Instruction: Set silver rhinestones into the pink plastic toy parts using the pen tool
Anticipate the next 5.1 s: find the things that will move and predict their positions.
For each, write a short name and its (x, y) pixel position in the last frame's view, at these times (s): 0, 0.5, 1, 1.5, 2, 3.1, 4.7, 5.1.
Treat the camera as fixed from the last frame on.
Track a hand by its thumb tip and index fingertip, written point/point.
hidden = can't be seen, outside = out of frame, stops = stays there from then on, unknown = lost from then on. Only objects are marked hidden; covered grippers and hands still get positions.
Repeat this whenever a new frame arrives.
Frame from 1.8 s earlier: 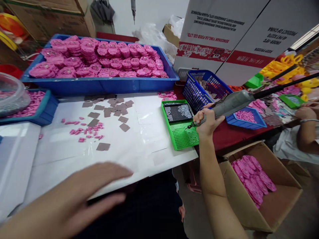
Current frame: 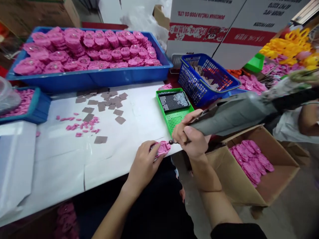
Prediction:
grey electric screwdriver: (229, 116) (209, 118) (219, 96) (225, 82) (220, 83) (184, 120) (283, 73) (283, 73)
left hand: (163, 153)/(163, 144) (162, 153)/(163, 147) (162, 152)/(162, 146) (167, 150)/(167, 142) (169, 147)/(169, 143) (168, 147)/(168, 144) unknown
right hand: (186, 125)/(189, 122) (175, 126)/(181, 125) unknown

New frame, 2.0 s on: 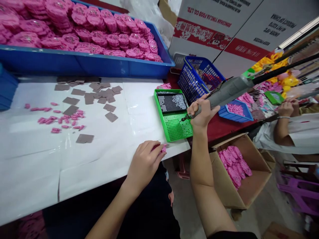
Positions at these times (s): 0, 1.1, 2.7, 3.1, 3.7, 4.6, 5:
grey electric screwdriver: (227, 92) (200, 135) (291, 91) stops
black perforated screw tray: (172, 103) (172, 103) (172, 103) (172, 103) (172, 103) (175, 102) (138, 109)
right hand: (200, 94)/(201, 101) (169, 145)/(171, 138) (181, 155)/(179, 154) (171, 158)/(170, 157) (189, 128)/(182, 115) (188, 109)/(178, 92) (158, 111)/(140, 95)

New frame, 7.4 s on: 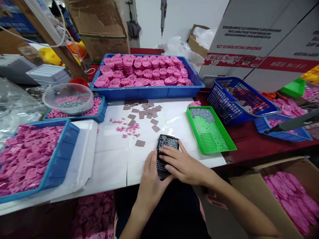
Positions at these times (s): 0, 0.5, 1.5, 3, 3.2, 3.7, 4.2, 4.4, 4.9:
left hand: (171, 171)/(156, 148) (170, 170)/(155, 148) (174, 171)/(159, 152) (177, 167)/(154, 150) (175, 168)/(154, 151) (176, 170)/(152, 150) (174, 168)/(153, 150) (174, 168)/(153, 150) (170, 166)/(154, 151)
right hand: (166, 165)/(159, 156) (167, 178)/(158, 159) (175, 169)/(165, 152) (168, 169)/(159, 151) (163, 177)/(156, 155) (169, 177)/(158, 161) (167, 160)/(159, 146) (161, 156)/(158, 143) (161, 171)/(156, 151)

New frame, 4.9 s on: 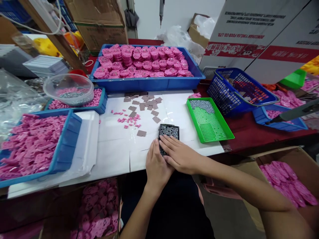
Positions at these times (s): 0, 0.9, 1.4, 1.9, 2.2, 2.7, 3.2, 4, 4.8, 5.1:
black perforated screw tray: (169, 139) (168, 140) (169, 141) (170, 140) (171, 140) (171, 135) (163, 130) (167, 137) stops
left hand: (172, 155)/(156, 139) (177, 156)/(156, 139) (178, 157)/(155, 137) (175, 154)/(160, 139) (174, 160)/(164, 139) (169, 147)/(160, 121) (168, 144)/(157, 125) (160, 148)/(157, 145) (160, 150)/(160, 139) (162, 150)/(162, 140)
right hand: (163, 158)/(158, 141) (168, 167)/(158, 146) (178, 158)/(167, 148) (170, 163)/(166, 146) (174, 152)/(167, 138) (176, 141)/(177, 127) (169, 130)/(169, 120) (162, 150)/(158, 134) (162, 156)/(160, 138) (166, 157)/(163, 139)

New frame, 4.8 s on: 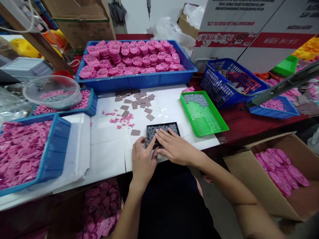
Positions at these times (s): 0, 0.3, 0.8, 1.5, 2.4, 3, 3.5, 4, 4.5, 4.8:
left hand: (156, 147)/(155, 137) (158, 147)/(157, 137) (159, 149)/(157, 136) (155, 145)/(146, 131) (155, 146)/(144, 131) stops
right hand: (158, 153)/(155, 136) (162, 154)/(159, 136) (159, 154)/(155, 136) (152, 145)/(147, 137) (155, 153)/(149, 146) (159, 154)/(149, 143) (163, 155)/(152, 143) (159, 150)/(151, 143) (164, 149)/(154, 143) (159, 152)/(150, 144)

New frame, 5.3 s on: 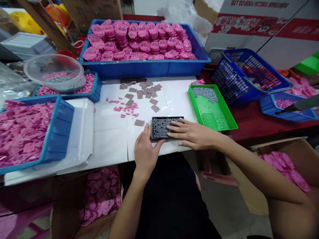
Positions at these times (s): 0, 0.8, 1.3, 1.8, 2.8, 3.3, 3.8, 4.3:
left hand: (164, 139)/(147, 121) (163, 139)/(147, 122) (164, 139)/(152, 124) (165, 144)/(161, 134) stops
right hand: (178, 146)/(167, 135) (176, 144)/(168, 128) (170, 143)/(164, 127) (174, 129)/(177, 116) (162, 137)/(167, 123) (158, 141)/(162, 125) (171, 131)/(175, 119) (169, 134)/(169, 122)

